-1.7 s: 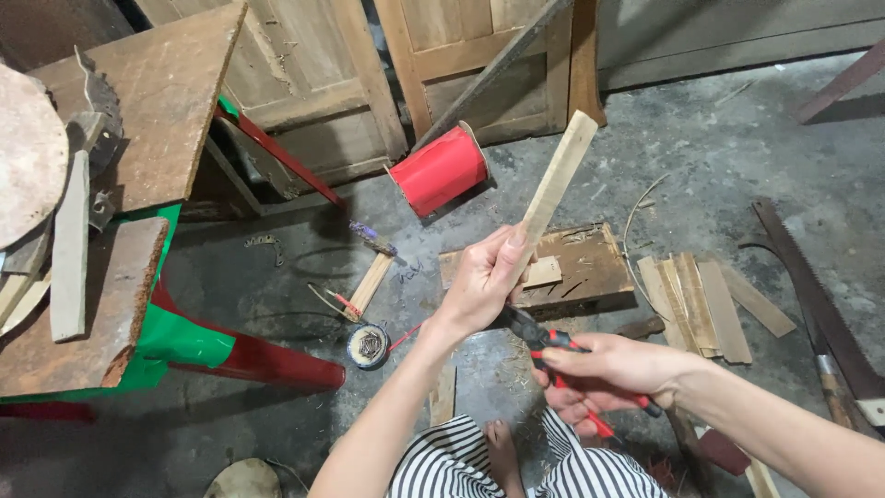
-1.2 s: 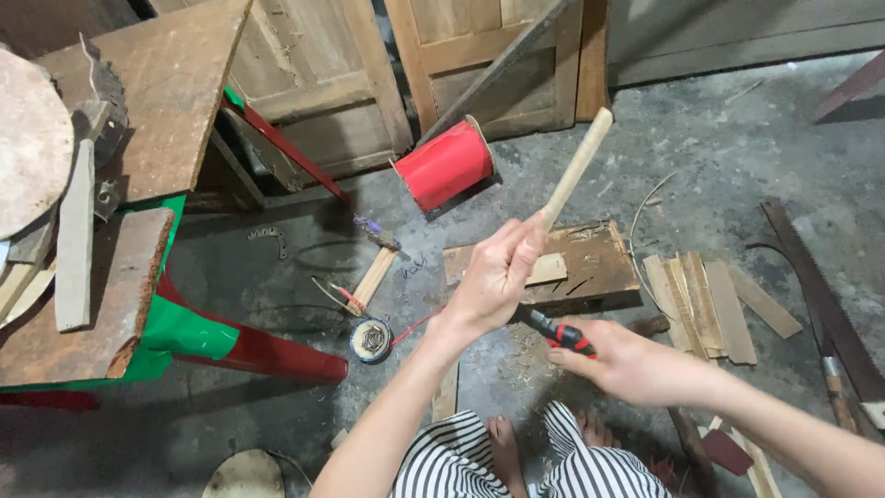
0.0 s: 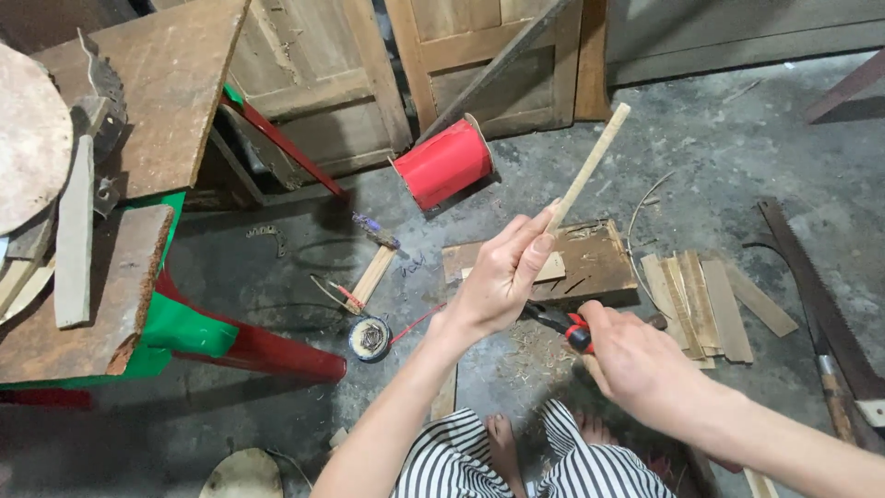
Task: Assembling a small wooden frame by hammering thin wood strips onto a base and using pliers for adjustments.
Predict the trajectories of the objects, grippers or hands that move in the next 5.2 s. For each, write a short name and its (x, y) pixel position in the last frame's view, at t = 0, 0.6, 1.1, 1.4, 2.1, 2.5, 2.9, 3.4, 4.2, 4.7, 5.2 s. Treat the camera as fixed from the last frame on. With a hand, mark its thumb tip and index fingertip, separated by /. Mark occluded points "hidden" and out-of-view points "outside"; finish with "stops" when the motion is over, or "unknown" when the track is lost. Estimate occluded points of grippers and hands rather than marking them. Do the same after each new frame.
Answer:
red and black pliers: (570, 329) (570, 322) (583, 358) (718, 376) (626, 335) (587, 333) (623, 359) (688, 377) (797, 468) (797, 488) (797, 488)
pale wood strip: (581, 177) (570, 169) (587, 176) (432, 163) (552, 217) (474, 191) (340, 281) (393, 282) (459, 281) (488, 272) (489, 276)
tan wood strip: (697, 300) (697, 300) (697, 300) (697, 300) (697, 300) (697, 300) (697, 300) (697, 300) (697, 300) (697, 300) (696, 272)
left hand: (544, 244)/(557, 205) (537, 236)/(553, 204) (513, 238)/(523, 215) (429, 230)/(418, 189) (555, 296)/(562, 264) (493, 261)/(488, 234) (348, 314)/(341, 302) (368, 278)/(404, 294) (443, 280)/(472, 286) (475, 270)/(500, 276) (478, 276)/(497, 275)
right hand: (582, 362)/(586, 335) (578, 357)/(583, 336) (585, 387)/(592, 401) (707, 402)/(712, 397) (619, 359)/(608, 334) (591, 350)/(590, 355) (641, 372)/(643, 383) (689, 384)/(686, 393) (773, 477)/(822, 478) (711, 323)/(718, 322) (679, 310)/(688, 310)

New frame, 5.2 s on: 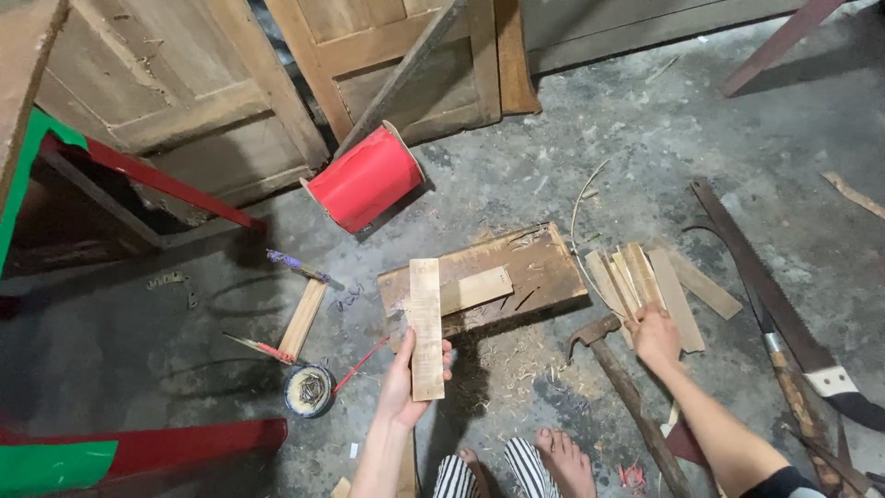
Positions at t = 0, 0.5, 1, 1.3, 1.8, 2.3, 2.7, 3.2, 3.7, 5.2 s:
pale wood strip: (426, 328) (457, 327) (462, 400) (480, 384) (500, 362) (491, 347) (486, 341) (459, 293) hidden hidden
tan wood strip: (643, 281) (546, 302) (489, 421) (502, 402) (510, 387) (497, 374) (489, 364) (461, 309) (461, 290) (458, 296)
left hand: (412, 332)/(435, 323) (438, 327)/(470, 332) (463, 379)/(472, 397) (430, 379)/(464, 379) (457, 401)/(446, 356) (412, 382)/(399, 336) (401, 381)/(391, 335) (394, 327)/(384, 300) (412, 308)/(405, 303) (414, 329)/(402, 313)
right hand: (631, 321)/(640, 319) (589, 310)/(580, 302) (535, 388)/(531, 381) (553, 385)/(543, 370) (570, 381)/(559, 356) (576, 372)/(556, 343) (564, 358)/(548, 339) (525, 308)/(521, 272) (508, 286)/(515, 267) (503, 290)/(512, 270)

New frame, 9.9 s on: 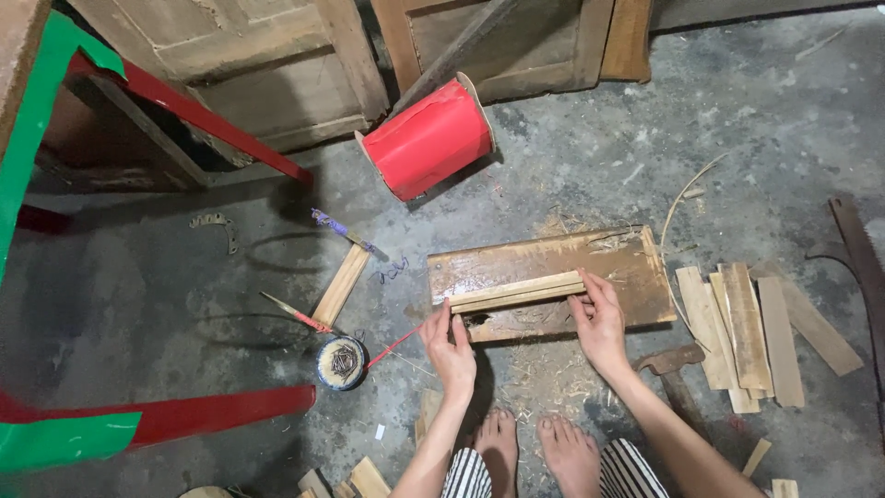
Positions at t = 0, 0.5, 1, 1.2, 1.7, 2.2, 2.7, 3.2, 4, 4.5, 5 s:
tan wood strip: (519, 299) (518, 299) (516, 297) (517, 299) (516, 299) (520, 296) (519, 288) (537, 277) (496, 302) (430, 349) (387, 412)
light wood strip: (516, 286) (515, 286) (514, 285) (514, 286) (514, 287) (518, 283) (516, 266) (534, 261) (484, 283) (412, 330) hidden
left hand: (458, 321)/(448, 303) (458, 320)/(451, 309) (459, 322)/(452, 310) (461, 331)/(452, 311) (465, 340)/(450, 310) (467, 325)/(453, 304) (485, 316)/(451, 265) (508, 307)/(497, 271) (485, 352)/(461, 316) (431, 369)/(417, 351) (385, 456)/(360, 430)
right hand: (572, 302)/(579, 272) (574, 304)/(582, 276) (573, 302)/(581, 275) (571, 304)/(580, 276) (573, 307)/(581, 276) (569, 292)/(585, 276) (571, 274)/(580, 266) (604, 298)/(603, 280) (649, 353)/(650, 320) (588, 354)/(610, 303) (584, 357)/(612, 300)

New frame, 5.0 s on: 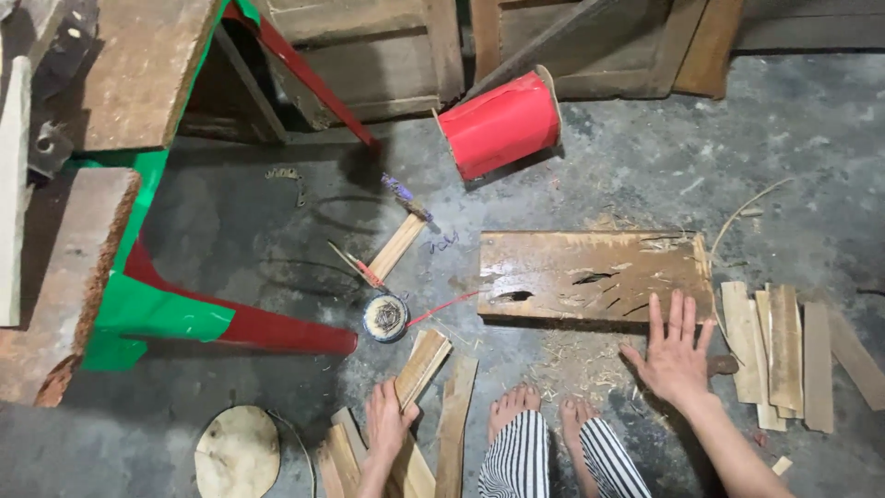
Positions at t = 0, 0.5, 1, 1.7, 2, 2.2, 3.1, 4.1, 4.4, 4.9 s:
wooden frame with two hoops: (396, 248) (396, 248) (396, 248) (404, 230) (410, 231) (408, 235) (430, 231) (572, 262) stops
left hand: (413, 408)/(394, 379) (357, 263)/(346, 266) (342, 243)/(352, 247) (386, 186)/(387, 194) (401, 181)/(407, 183) (396, 180)/(406, 181) (455, 185)/(469, 182) (650, 328)/(637, 298) (496, 293)/(496, 282) (497, 267)/(499, 262)
right hand: (620, 344)/(656, 295) (618, 344)/(655, 294) (616, 342)/(654, 291) (618, 350)/(652, 291) (617, 350)/(651, 292) (616, 350)/(650, 291) (616, 347)/(651, 290) (617, 312)/(650, 279) (613, 309)/(648, 279) (646, 298)/(644, 276)

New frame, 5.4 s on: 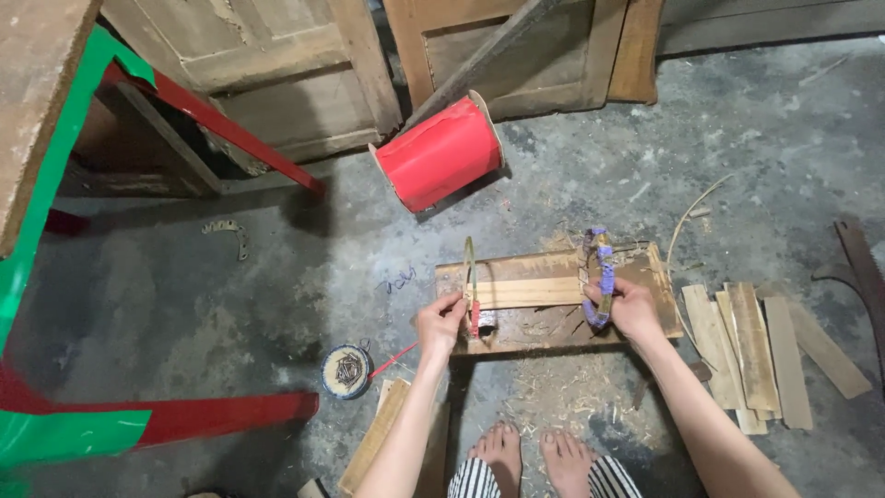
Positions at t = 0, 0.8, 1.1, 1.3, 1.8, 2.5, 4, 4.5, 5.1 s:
tan wood strip: (375, 434) (375, 434) (375, 434) (375, 434) (375, 434) (373, 441) (527, 324) (527, 313) (526, 311)
left hand: (465, 303)/(460, 294) (467, 295)/(459, 283) (467, 296)/(460, 285) (467, 295)/(459, 285) (378, 434)/(381, 421) (367, 459)/(359, 438) (464, 330)/(456, 317) (463, 311)/(459, 301) (461, 308)/(460, 297)

